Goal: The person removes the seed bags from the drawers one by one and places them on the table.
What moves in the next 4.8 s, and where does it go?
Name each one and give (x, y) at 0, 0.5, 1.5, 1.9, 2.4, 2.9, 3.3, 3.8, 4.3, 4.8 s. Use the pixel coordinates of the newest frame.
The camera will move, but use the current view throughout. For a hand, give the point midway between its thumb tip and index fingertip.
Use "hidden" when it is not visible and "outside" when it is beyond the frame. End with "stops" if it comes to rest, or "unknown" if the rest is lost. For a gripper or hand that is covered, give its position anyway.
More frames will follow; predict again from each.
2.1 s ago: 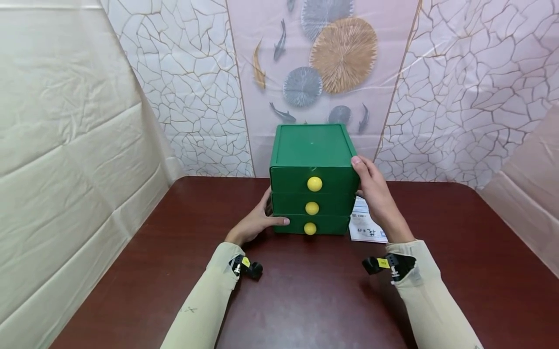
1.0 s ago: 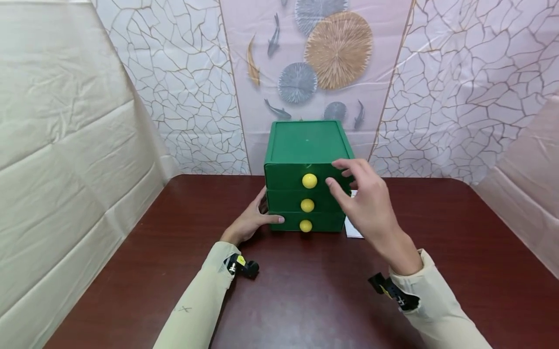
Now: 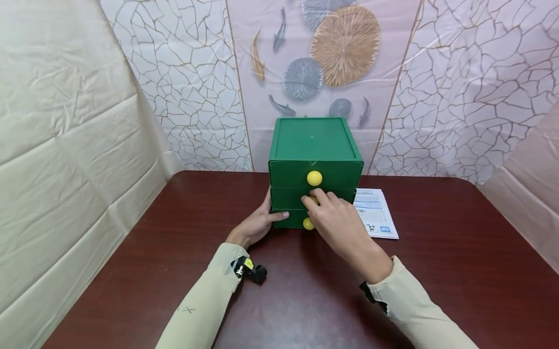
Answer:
green middle drawer with yellow knob: (307, 199) (307, 198) (307, 199) (306, 201) (307, 204) (308, 207) (311, 208) (313, 211) (315, 215) (316, 219)
right hand: (311, 207) (311, 206) (310, 206) (310, 210) (313, 214) (317, 219) (317, 221) (319, 223) (319, 231) (321, 238)

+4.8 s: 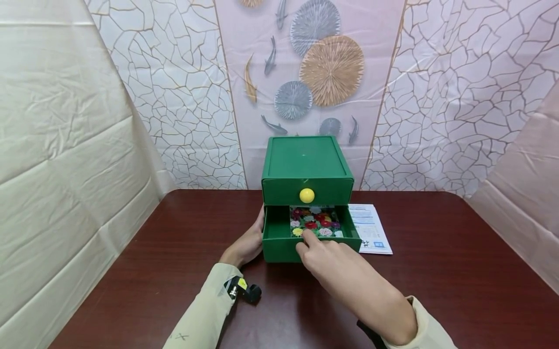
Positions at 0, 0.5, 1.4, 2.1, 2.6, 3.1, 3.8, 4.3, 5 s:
green middle drawer with yellow knob: (309, 236) (310, 240) (309, 245) stops
seed packet with large zinnia flowers: (315, 222) (315, 222) (315, 222) (315, 222) (315, 222) (315, 222) (315, 222) (315, 222) (311, 233)
right hand: (314, 255) (317, 264) (312, 280) (311, 286) (314, 280) (319, 259) (312, 243) stops

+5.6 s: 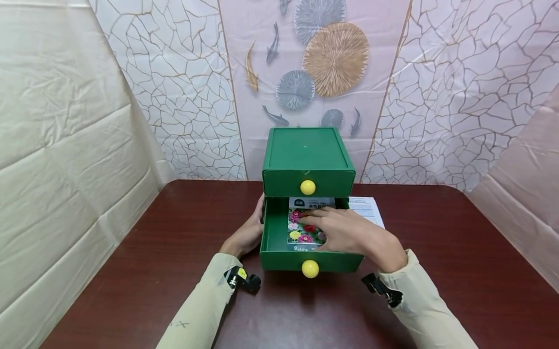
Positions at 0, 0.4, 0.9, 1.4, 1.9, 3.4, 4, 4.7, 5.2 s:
seed packet with large zinnia flowers: (314, 225) (313, 224) (313, 220) (311, 214) (312, 215) (316, 210) (315, 214) (346, 201) (367, 189)
right hand: (310, 236) (309, 237) (313, 230) (316, 222) (317, 224) (327, 215) (339, 220) (368, 213) (400, 205)

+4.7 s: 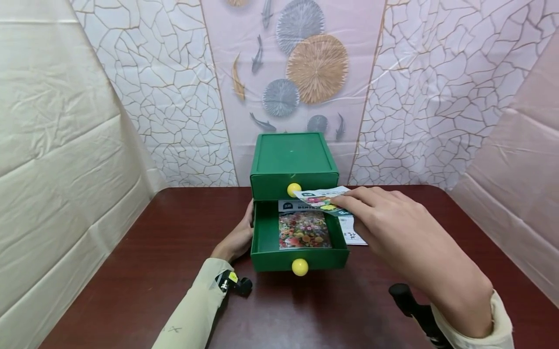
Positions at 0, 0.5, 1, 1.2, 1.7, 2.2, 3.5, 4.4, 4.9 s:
seed packet with large zinnia flowers: hidden hidden (369, 175) (371, 173) (370, 170) (370, 171) (354, 196) (347, 200) (349, 207)
right hand: (348, 211) (376, 202) (385, 187) (385, 181) (384, 175) (380, 172) (360, 194) (356, 201) (354, 215)

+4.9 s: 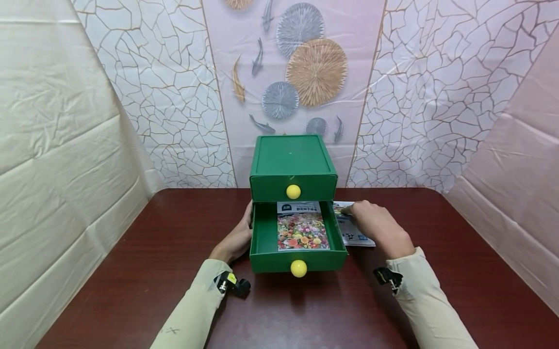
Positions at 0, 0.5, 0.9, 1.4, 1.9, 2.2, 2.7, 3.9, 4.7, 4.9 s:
seed packet with large zinnia flowers: (348, 208) (352, 216) (352, 220) (353, 222) (351, 210) stops
right hand: (352, 217) (349, 229) (348, 239) (352, 233) (354, 225) (356, 218) (351, 209) (327, 219) (308, 234) (305, 237)

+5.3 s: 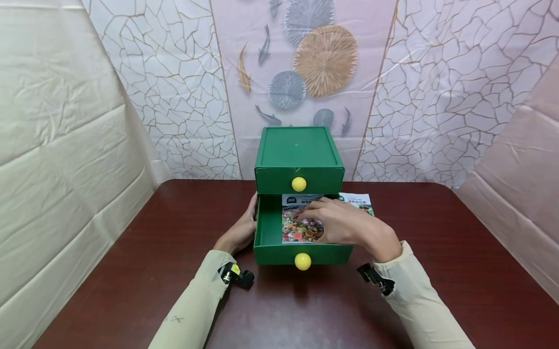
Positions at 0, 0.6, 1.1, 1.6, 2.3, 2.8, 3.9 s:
seed packet with small mixed flowers: (306, 219) (306, 220) (306, 219) (306, 218) (305, 209) (305, 207) (308, 213)
right hand: (310, 232) (310, 230) (309, 232) (310, 228) (311, 216) (310, 210) (320, 214)

